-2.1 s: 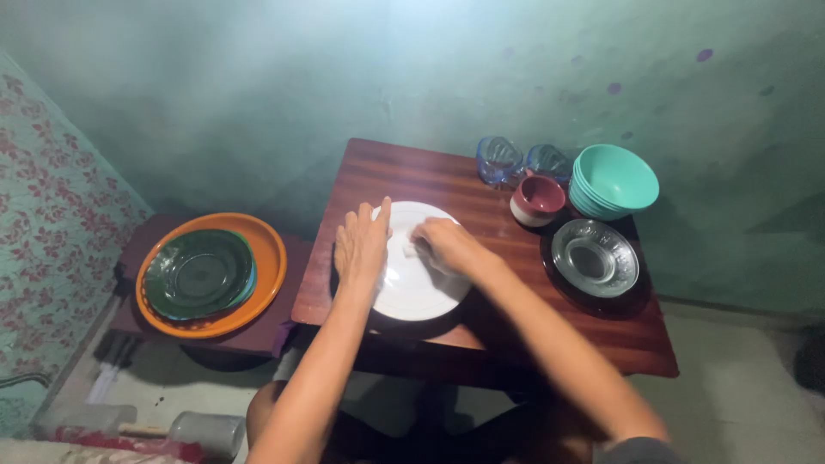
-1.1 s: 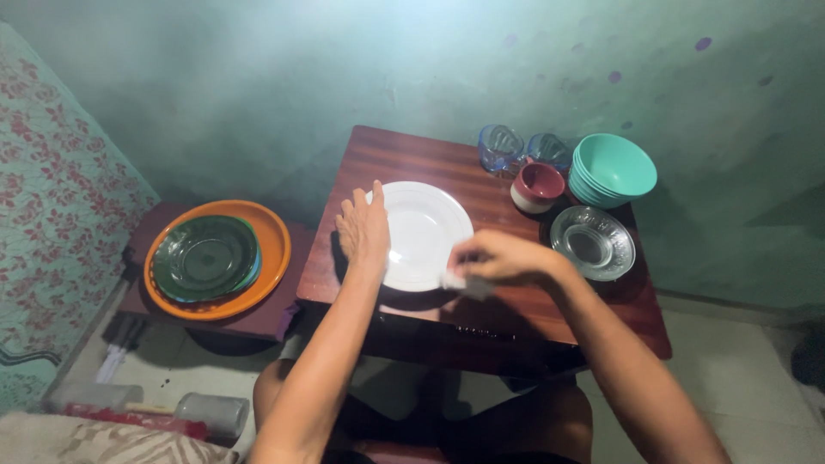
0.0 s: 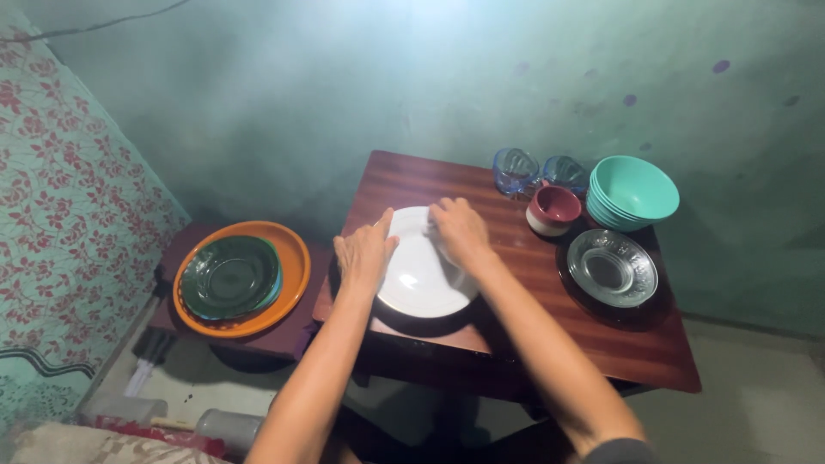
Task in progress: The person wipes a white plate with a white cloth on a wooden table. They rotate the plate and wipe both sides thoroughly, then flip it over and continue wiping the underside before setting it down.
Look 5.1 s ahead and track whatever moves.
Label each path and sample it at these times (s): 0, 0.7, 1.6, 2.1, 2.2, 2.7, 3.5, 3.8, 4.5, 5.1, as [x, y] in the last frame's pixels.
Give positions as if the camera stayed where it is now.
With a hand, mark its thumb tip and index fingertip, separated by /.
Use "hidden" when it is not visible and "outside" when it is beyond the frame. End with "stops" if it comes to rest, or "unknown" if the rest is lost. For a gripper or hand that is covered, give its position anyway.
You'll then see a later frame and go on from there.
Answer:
small white cloth: [431, 228] [422, 231] [427, 196] [438, 206] [457, 222] [431, 197] [457, 222] [448, 220] [433, 223] [438, 214]
white plate: [424, 262] [426, 254] [417, 254] [422, 252] [423, 251] [424, 248] stops
left hand: [395, 240]/[391, 211] [376, 243]/[369, 216] [396, 230]/[380, 208] [399, 227]/[382, 205] [399, 227]/[382, 205] [398, 223]/[384, 201] [451, 211]/[444, 200] [442, 213]/[437, 213] [405, 209]/[403, 216] [435, 213]/[432, 232]
right hand: [437, 227]/[432, 221] [430, 231]/[430, 232] [438, 205]/[433, 199] [440, 215]/[442, 215] [462, 224]/[466, 224] [441, 210]/[430, 202] [460, 210]/[455, 203] [446, 215]/[462, 183] [464, 208]/[455, 211] [444, 213]/[440, 210]

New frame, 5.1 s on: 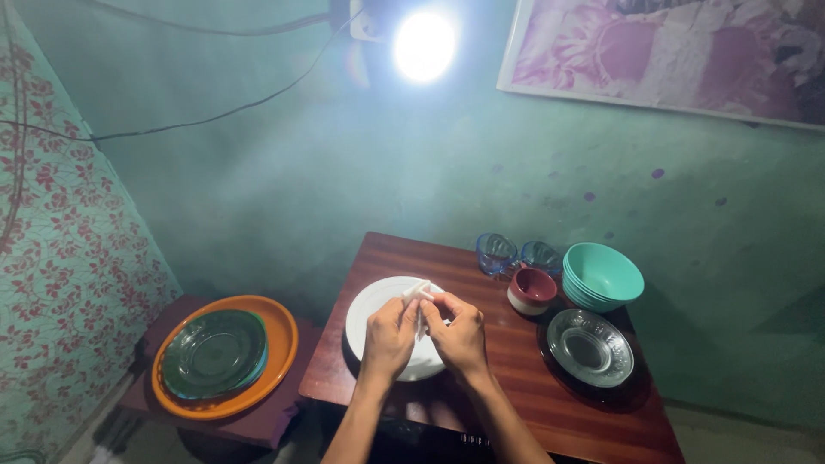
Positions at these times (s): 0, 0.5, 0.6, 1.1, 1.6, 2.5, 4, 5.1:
small white cloth: [420, 302] [417, 312] [416, 320] [430, 338] [410, 328] [389, 376] [384, 377] [407, 312]
left hand: [417, 301]/[414, 320] [408, 304]/[420, 313] [406, 311]/[411, 309] [371, 316]/[358, 289] [368, 319]/[359, 292] [364, 323]/[355, 296] [350, 323]/[353, 297] [377, 345]/[366, 319]
right hand: [425, 301]/[422, 298] [421, 307]/[432, 281] [422, 313]/[418, 298] [440, 336]/[436, 333] [417, 330]/[415, 332] [398, 381]/[402, 390] [420, 395]/[386, 383] [433, 314]/[411, 309]

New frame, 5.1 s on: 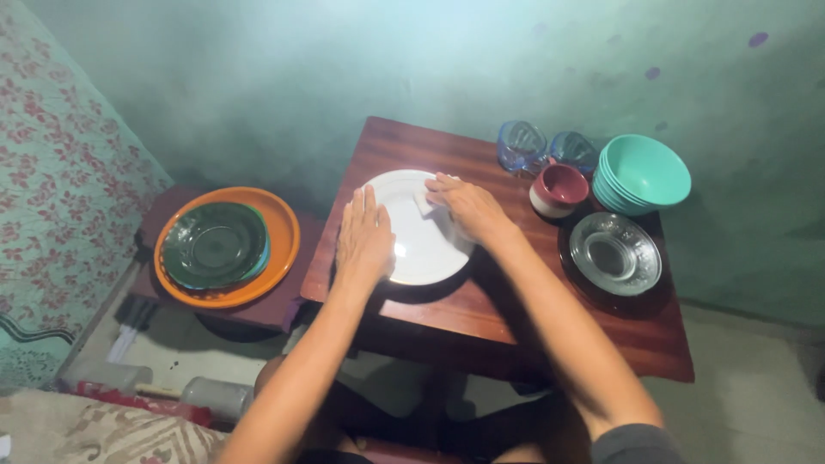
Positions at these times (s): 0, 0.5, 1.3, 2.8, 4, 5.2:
small white cloth: [424, 202] [396, 200] [394, 226] [446, 212] [435, 185] [430, 173]
left hand: [393, 237]/[380, 210] [394, 242]/[384, 222] [378, 234]/[379, 200] [388, 213]/[391, 220] [394, 228]/[379, 196] [394, 223]/[381, 192]
right hand: [453, 205]/[429, 200] [405, 198]/[392, 200] [402, 236]/[392, 227] [453, 228]/[438, 206] [443, 205]/[433, 201] [440, 195]/[432, 185]

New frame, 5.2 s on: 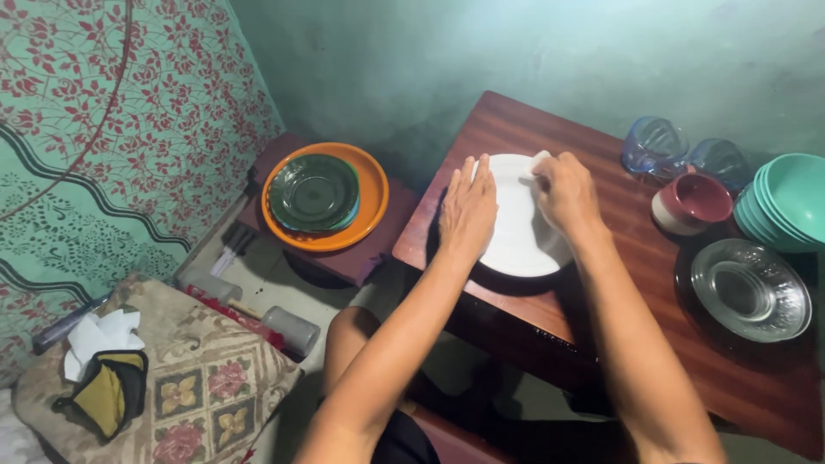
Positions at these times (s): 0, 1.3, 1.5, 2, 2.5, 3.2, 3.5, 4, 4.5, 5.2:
small white cloth: [539, 164] [542, 200] [544, 196] [544, 195] [544, 193] [552, 175] [568, 194] [572, 215] [581, 135] [566, 188]
white plate: [517, 215] [515, 213] [515, 213] [517, 212] [517, 207] [521, 218] [529, 221] [527, 224] [524, 225] [496, 220]
left hand: [491, 207]/[485, 173] [490, 203]/[484, 172] [491, 203]/[485, 171] [495, 202]/[485, 171] [492, 196]/[486, 168] [488, 205]/[491, 178] [499, 209]/[500, 182] [485, 183]/[485, 175] [531, 155]/[531, 105] [444, 179]/[437, 156]
right hand: [544, 188]/[539, 176] [553, 212]/[551, 202] [551, 210]/[549, 202] [552, 209]/[549, 200] [552, 205]/[550, 197] [556, 199]/[552, 187] [575, 208]/[569, 197] [565, 222]/[564, 210] [582, 177]/[582, 137] [532, 168]/[524, 169]

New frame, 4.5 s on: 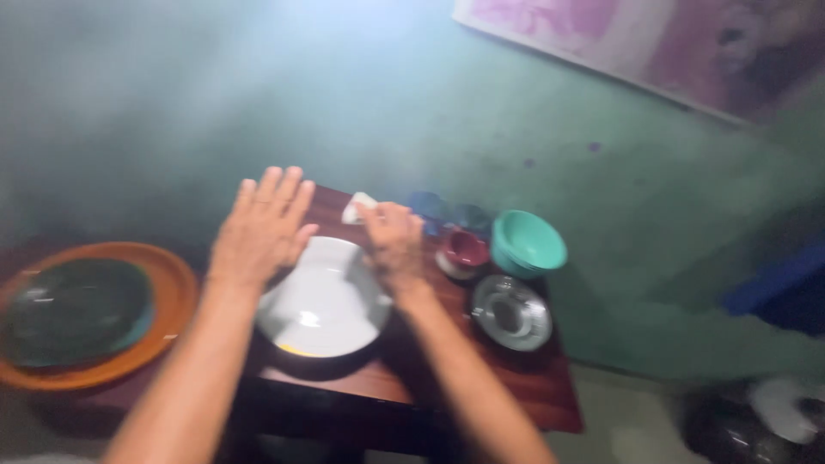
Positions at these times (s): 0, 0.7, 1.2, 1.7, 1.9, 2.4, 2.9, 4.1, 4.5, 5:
small white cloth: [358, 209] [357, 255] [355, 287] [328, 250] [291, 246] [325, 323] [345, 323] [314, 271] [325, 290] [334, 305]
white plate: [324, 296] [301, 295] [312, 305] [301, 305] [301, 304] [300, 307] [301, 302] [302, 313] stops
left hand: [317, 230]/[308, 186] [234, 263]/[224, 239] [268, 291]/[251, 257] [260, 278]/[252, 249] [262, 277]/[253, 248] [267, 273]/[258, 248] [261, 292]/[226, 257] [274, 288]/[272, 252] [274, 287]/[273, 254] [261, 274]/[258, 246]
right hand: [368, 244]/[359, 211] [326, 241]/[321, 242] [351, 295]/[355, 298] [337, 280]/[324, 268] [301, 275]/[283, 261] [337, 332]/[336, 331] [360, 325]/[348, 319] [322, 278]/[319, 276] [334, 297]/[327, 296] [347, 317]/[340, 308]

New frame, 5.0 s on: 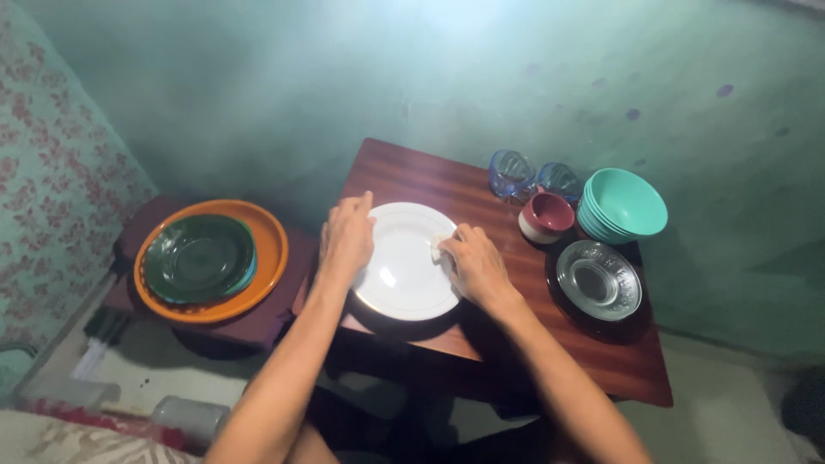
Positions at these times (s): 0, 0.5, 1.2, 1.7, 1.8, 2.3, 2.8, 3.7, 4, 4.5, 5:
small white cloth: [438, 251] [368, 215] [457, 240] [391, 276] [423, 285] [470, 236] [463, 275] [387, 287] [472, 278] [489, 245] [458, 266]
left hand: [373, 220]/[369, 194] [361, 226]/[362, 242] [360, 225]/[369, 229] [359, 224]/[368, 226] [359, 224]/[368, 226] [351, 223]/[359, 227] [463, 260]/[457, 233] [357, 261]/[378, 238] [356, 261]/[380, 238] [364, 252]/[361, 213] [368, 262]/[349, 219]
right hand: [450, 263]/[444, 255] [375, 230]/[368, 217] [463, 248]/[461, 241] [399, 284]/[394, 278] [430, 292]/[429, 289] [475, 234]/[474, 226] [471, 258]/[465, 248] [411, 301]/[392, 287] [499, 288]/[475, 279] [523, 263]/[494, 247] [468, 280]/[461, 272]

